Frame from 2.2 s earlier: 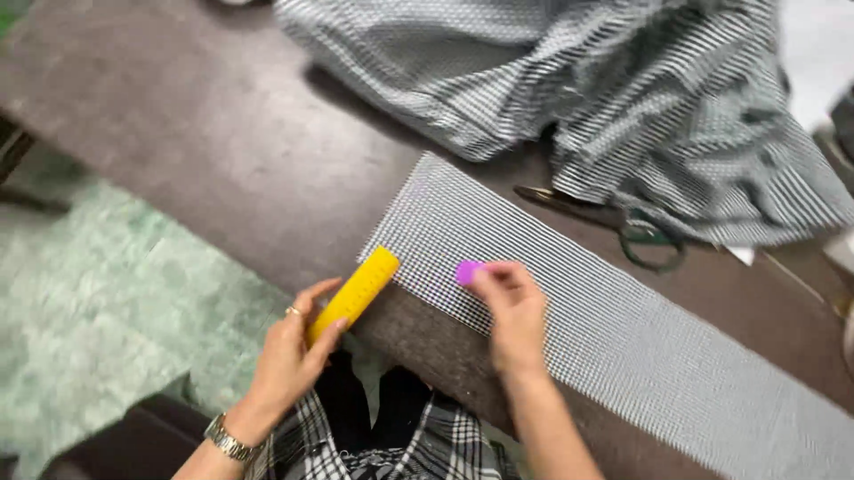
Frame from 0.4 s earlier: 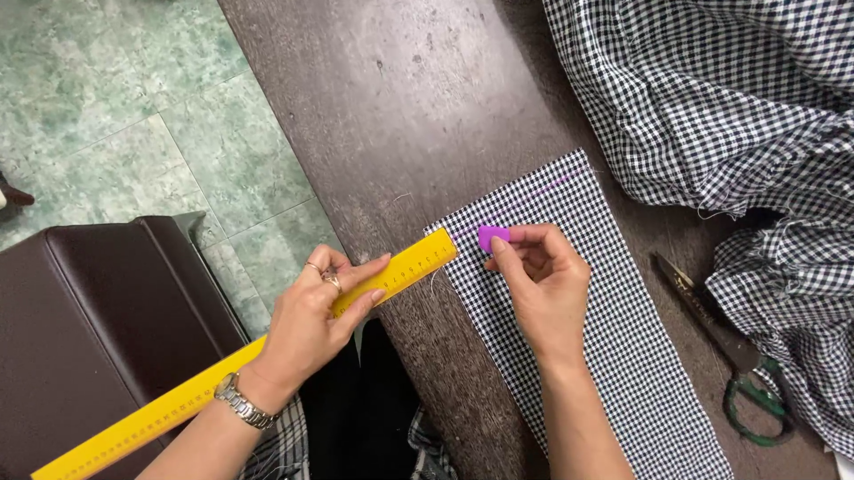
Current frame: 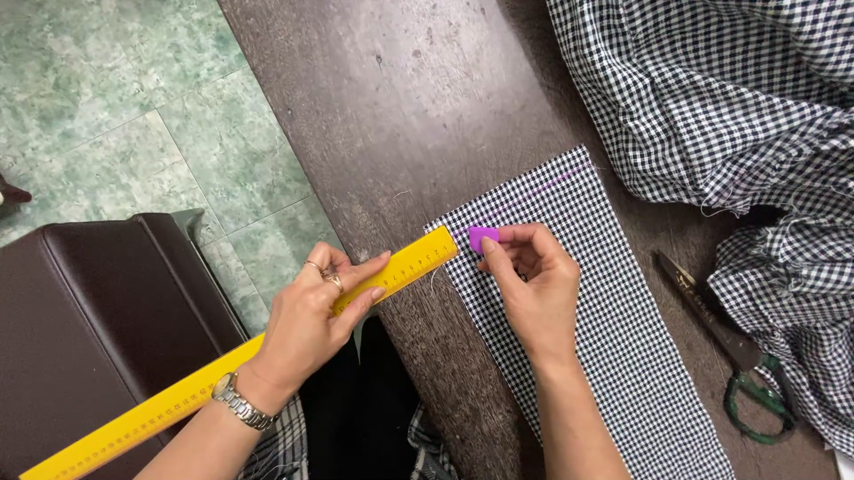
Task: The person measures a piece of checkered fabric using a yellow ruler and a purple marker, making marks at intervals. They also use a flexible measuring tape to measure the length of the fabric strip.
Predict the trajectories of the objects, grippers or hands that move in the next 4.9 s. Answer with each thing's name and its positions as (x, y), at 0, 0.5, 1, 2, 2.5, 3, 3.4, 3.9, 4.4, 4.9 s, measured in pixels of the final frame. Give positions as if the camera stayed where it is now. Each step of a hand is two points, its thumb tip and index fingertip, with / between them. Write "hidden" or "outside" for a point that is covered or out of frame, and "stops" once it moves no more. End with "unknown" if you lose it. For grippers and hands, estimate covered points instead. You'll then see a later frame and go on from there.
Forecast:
long yellow ruler: (251, 359) (252, 358) (252, 358) (255, 359) (258, 361) (249, 358) (264, 403) (309, 409) (279, 426) (355, 365)
purple tailor's chalk: (483, 239) (486, 240) (489, 241) (477, 238) (464, 234) (502, 301) (453, 331) (557, 337) (537, 365) (530, 377)
left hand: (377, 295)/(387, 260) (377, 296)/(390, 261) (379, 296)/(392, 260) (380, 297)/(391, 262) (381, 299)/(393, 268) (343, 286)/(343, 245) (389, 343)/(400, 304) (395, 391)/(404, 344) (388, 411)/(399, 363) (364, 386)/(380, 334)
right hand: (479, 240)/(486, 234) (483, 241)/(489, 236) (485, 242)/(492, 236) (476, 241)/(481, 234) (464, 236)/(466, 235) (501, 305)/(502, 305) (456, 337)/(455, 327) (559, 343)/(565, 335) (540, 370)/(543, 363) (527, 378)/(536, 375)

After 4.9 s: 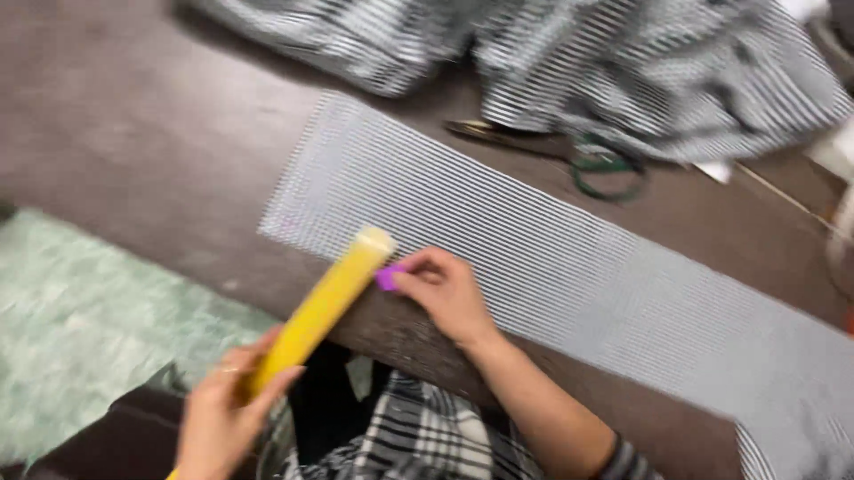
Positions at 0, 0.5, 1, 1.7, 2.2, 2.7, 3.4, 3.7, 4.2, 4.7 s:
long yellow ruler: (274, 367) (307, 296) (334, 301) (247, 397) (175, 403) (165, 411) (168, 407) stops
purple tailor's chalk: (390, 277) (487, 329) (539, 320) (428, 243) (295, 160) (269, 185) (256, 190) (259, 190) (257, 193) (239, 206)
left hand: (293, 377)/(279, 332) (305, 320)/(298, 275) (325, 330)/(325, 281) (323, 347)/(320, 307) (241, 295)/(221, 262) (246, 298)/(235, 267) (248, 296)/(238, 268) stops
right hand: (387, 280)/(394, 274) (459, 322)/(465, 325) (508, 312)/(509, 309) (436, 248)/(434, 237) (338, 162)/(343, 153) (316, 186)/(321, 175) (305, 192)/(308, 181) (306, 192)/(309, 182) (305, 194)/(308, 185) (283, 213)/(288, 205)

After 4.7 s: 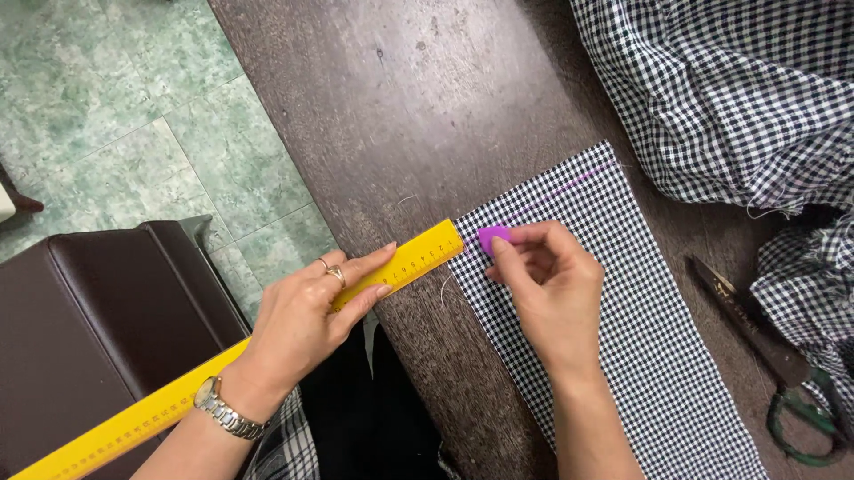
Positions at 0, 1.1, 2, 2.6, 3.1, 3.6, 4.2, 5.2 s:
long yellow ruler: (244, 357) (235, 347) (407, 314) (360, 322) (339, 361) (324, 301) (293, 274) (290, 305)
purple tailor's chalk: (494, 240) (619, 319) outside outside outside outside outside (646, 219)
left hand: (381, 292)/(393, 254) (345, 275)/(348, 225) (474, 417)/(500, 407) (488, 434)/(486, 415) (507, 440)/(508, 416) (338, 309)/(340, 291) (332, 247)/(336, 218) (402, 244)/(414, 218)
right hand: (488, 243)/(497, 236) (623, 322)/(628, 321) outside (800, 452)/(796, 453) (533, 447)/(523, 439) outside (835, 476)/outside (647, 221)/(651, 204)

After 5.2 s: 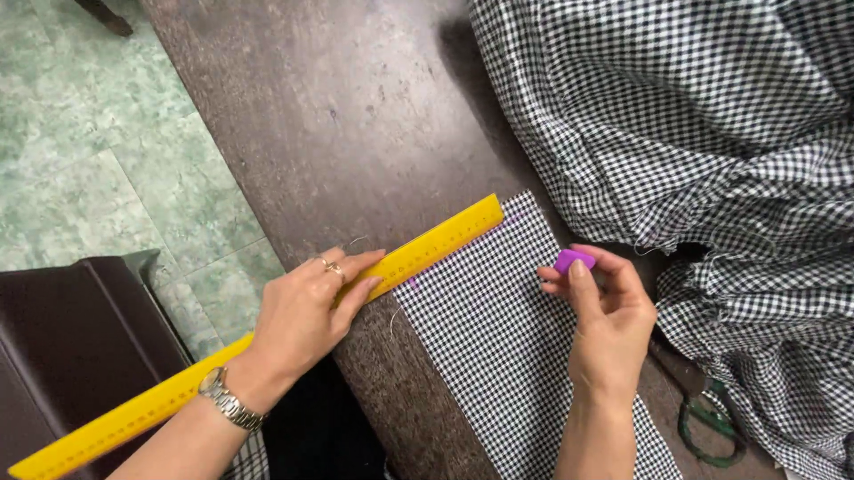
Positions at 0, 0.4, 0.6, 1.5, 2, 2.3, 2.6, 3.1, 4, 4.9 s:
long yellow ruler: (267, 344) (273, 338) (281, 332) (305, 316) (303, 318) (302, 319) (302, 319) (318, 318) (318, 313) (281, 336)
purple tailor's chalk: (574, 261) (569, 268) (564, 268) (560, 270) (560, 270) (561, 266) (564, 258) (569, 219) (584, 295) outside
left hand: (372, 283)/(383, 259) (376, 280)/(384, 258) (381, 275)/(390, 254) (397, 265)/(404, 246) (398, 264)/(403, 246) (398, 267)/(404, 247) (398, 267)/(403, 249) (398, 268)/(405, 244) (391, 270)/(397, 242) (391, 266)/(396, 241)
right hand: (579, 260)/(581, 246) (574, 267)/(580, 255) (570, 267)/(578, 256) (566, 269)/(572, 260) (566, 269)/(572, 259) (567, 265)/(574, 255) (570, 259)/(576, 248) (556, 224)/(561, 219) (564, 301)/(564, 297) (432, 460)/(431, 459)

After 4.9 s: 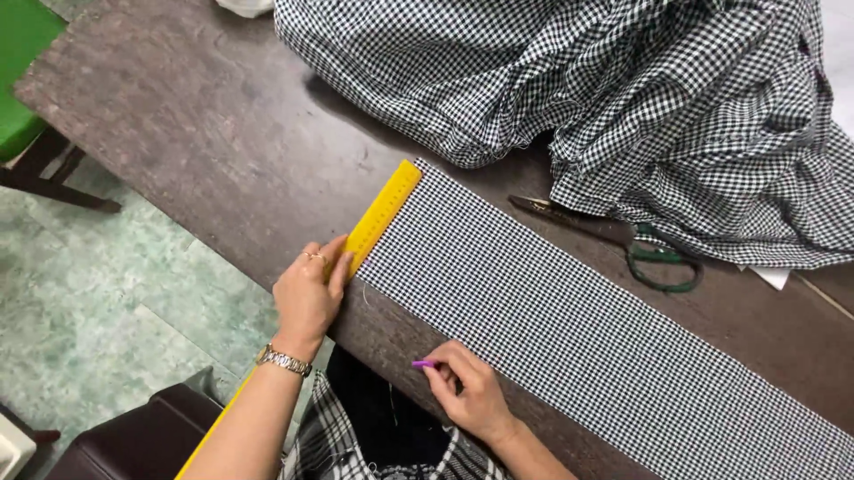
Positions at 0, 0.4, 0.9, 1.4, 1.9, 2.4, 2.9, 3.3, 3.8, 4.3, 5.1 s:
long yellow ruler: (291, 336) (293, 338) (291, 339) (297, 334) (272, 360) (262, 358) (273, 346) (278, 342) (289, 325) (294, 323) (290, 339)
purple tailor's chalk: (424, 364) (425, 363) (423, 360) (428, 359) (423, 357) (417, 362) (415, 358) (411, 357) (411, 355) (411, 355) (451, 238)
left hand: (347, 254)/(344, 237) (349, 254)/(346, 237) (347, 254)/(345, 236) (349, 253)/(346, 236) (292, 288)/(299, 271) (323, 276)/(317, 250) (332, 264)/(329, 240) (335, 259)/(335, 235) (341, 245)/(344, 222) (345, 242)/(348, 220) (350, 249)/(354, 228)
right hand: (426, 366)/(426, 367) (427, 364)/(427, 366) (424, 365)/(425, 367) (428, 362)/(430, 363) (427, 362)/(427, 362) (422, 363)/(418, 363) (419, 359)/(418, 361) (415, 357)/(413, 359) (415, 355)/(414, 357) (414, 356)/(414, 357) (451, 243)/(454, 239)

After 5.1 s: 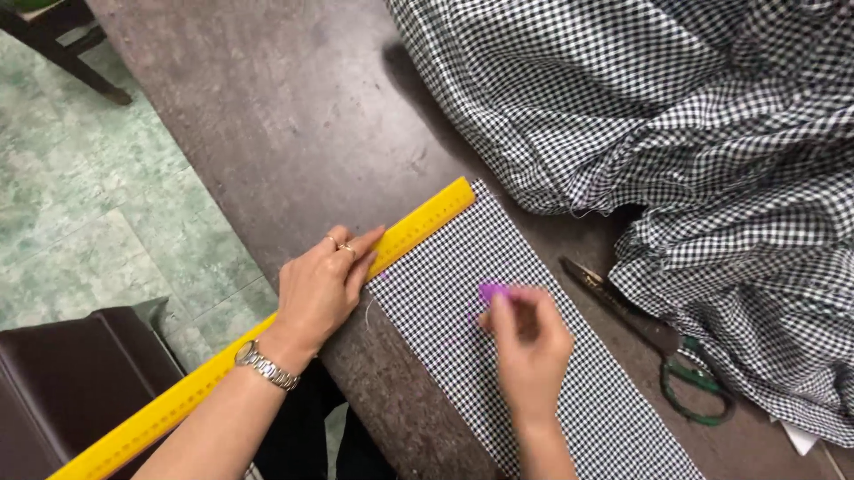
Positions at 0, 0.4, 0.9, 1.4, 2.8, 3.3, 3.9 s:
long yellow ruler: (267, 341) (278, 330) (281, 329) (282, 328) (295, 313) stops
purple tailor's chalk: (494, 293) (496, 197) (490, 194) (488, 194) (516, 246) (509, 263) (508, 264)
right hand: (493, 299)/(496, 296) (501, 198)/(504, 193) (493, 196)/(493, 189) (491, 196)/(492, 189) (515, 248)/(518, 245) (510, 265)/(513, 261) (512, 267)/(515, 260)

